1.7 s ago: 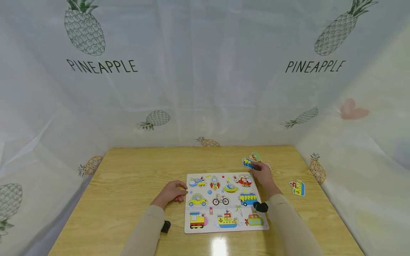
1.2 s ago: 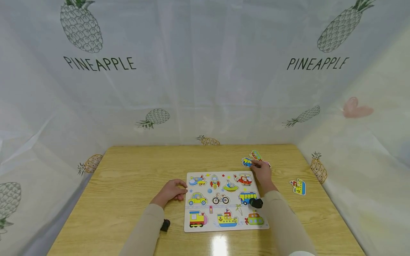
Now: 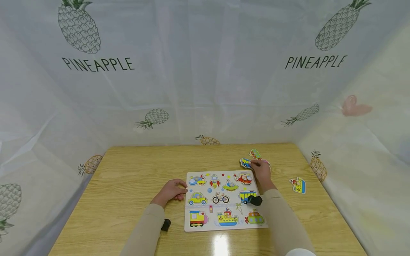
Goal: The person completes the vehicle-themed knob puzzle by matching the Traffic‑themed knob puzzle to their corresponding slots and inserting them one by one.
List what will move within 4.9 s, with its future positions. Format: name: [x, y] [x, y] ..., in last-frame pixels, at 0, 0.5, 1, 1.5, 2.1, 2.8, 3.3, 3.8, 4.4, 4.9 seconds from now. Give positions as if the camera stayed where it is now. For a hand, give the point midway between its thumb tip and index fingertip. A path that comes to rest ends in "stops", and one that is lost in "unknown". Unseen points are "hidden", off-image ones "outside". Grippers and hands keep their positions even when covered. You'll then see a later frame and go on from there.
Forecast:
blue bus puzzle piece: [247, 164] [244, 164] [244, 175] [247, 193] [246, 196] stops
right hand: [252, 164] [248, 164] [248, 174] [251, 193] [252, 196] stops

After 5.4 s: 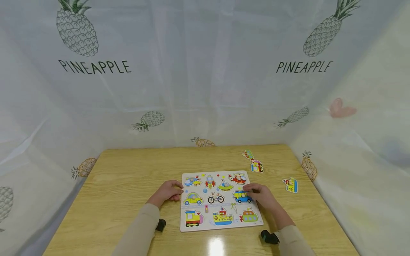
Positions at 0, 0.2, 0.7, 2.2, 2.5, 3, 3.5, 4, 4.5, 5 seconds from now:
red and yellow train puzzle piece: [257, 166] [257, 166] [257, 166] [256, 172] [256, 175] [259, 180] [263, 184] [263, 189] [262, 188] [258, 187]
right hand: [248, 193] [251, 188] [260, 174] [258, 173] [259, 177] [263, 184] [266, 188] [265, 192] [266, 190] [263, 189]

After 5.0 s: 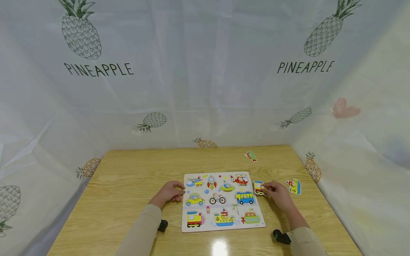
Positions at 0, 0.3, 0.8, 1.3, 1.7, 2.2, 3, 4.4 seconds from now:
red and yellow train puzzle piece: [260, 188] [252, 189] [235, 193] [218, 199] [205, 208] [195, 214] [194, 217] [194, 218]
right hand: [265, 190] [256, 192] [237, 197] [219, 203] [206, 211] [196, 216] [194, 221] [193, 223]

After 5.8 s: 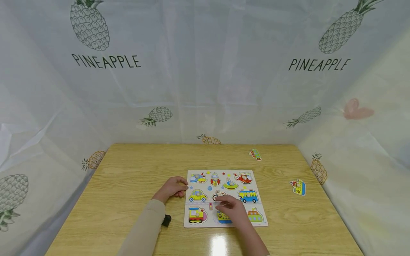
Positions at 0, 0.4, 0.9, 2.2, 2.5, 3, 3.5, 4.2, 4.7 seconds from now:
yellow and blue ship puzzle piece: [299, 187] [299, 187] [299, 187] [299, 187] [298, 187] [295, 189] [292, 190] [285, 193] [283, 197]
right hand: [217, 206] [242, 205] [267, 204] [304, 190] [305, 189] [302, 190] [298, 191] [290, 196] [288, 199]

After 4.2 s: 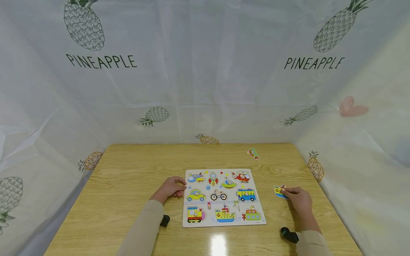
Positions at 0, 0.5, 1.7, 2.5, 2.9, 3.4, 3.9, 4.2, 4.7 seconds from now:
yellow and blue ship puzzle piece: [282, 191] [280, 195] [267, 195] [239, 204] [230, 211] [224, 213] stops
right hand: [287, 194] [286, 197] [269, 196] [240, 206] [231, 212] [224, 216] stops

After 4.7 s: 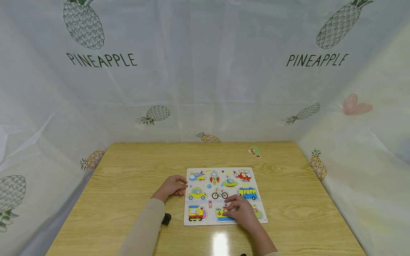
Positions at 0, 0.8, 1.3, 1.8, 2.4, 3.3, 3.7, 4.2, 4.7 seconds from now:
right hand: [225, 216] [225, 216] [225, 216] [225, 216] [225, 216] [246, 184] [256, 168] [259, 160] [256, 154]

